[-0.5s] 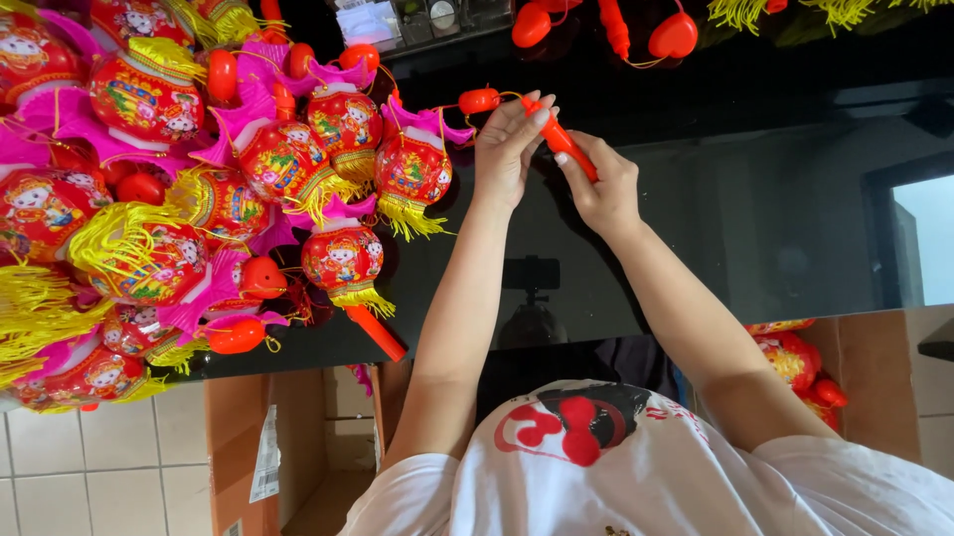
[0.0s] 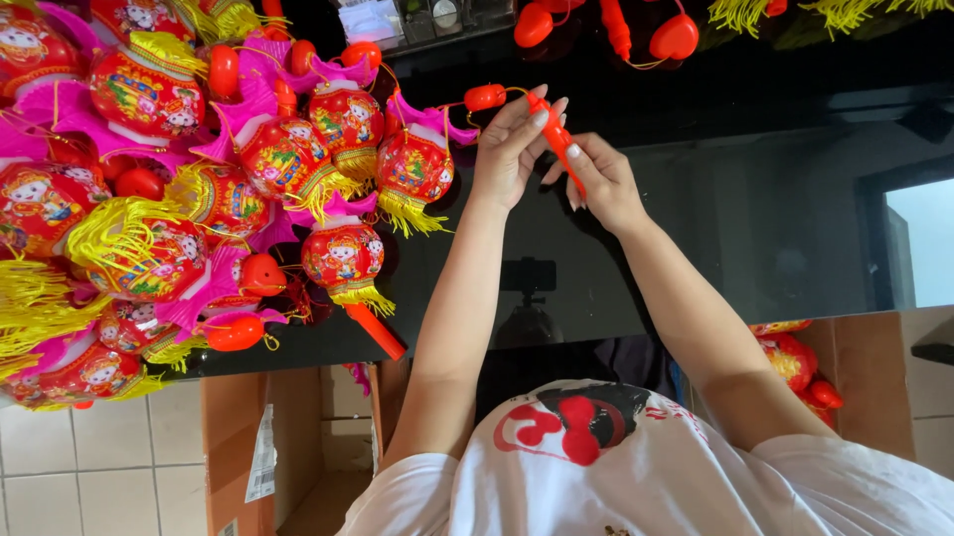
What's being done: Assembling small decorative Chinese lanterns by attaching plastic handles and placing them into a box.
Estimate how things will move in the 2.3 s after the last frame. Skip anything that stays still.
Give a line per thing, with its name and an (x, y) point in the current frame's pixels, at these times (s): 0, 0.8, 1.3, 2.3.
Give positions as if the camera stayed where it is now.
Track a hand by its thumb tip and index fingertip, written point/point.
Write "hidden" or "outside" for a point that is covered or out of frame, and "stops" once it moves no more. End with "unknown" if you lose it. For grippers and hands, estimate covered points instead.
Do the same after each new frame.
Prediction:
left hand: (543, 119)/(543, 91) (545, 115)/(543, 94) (555, 117)/(549, 92) (562, 121)/(555, 93)
right hand: (569, 147)/(553, 148) (558, 152)/(552, 137) (578, 137)/(558, 149) (555, 154)/(568, 135)

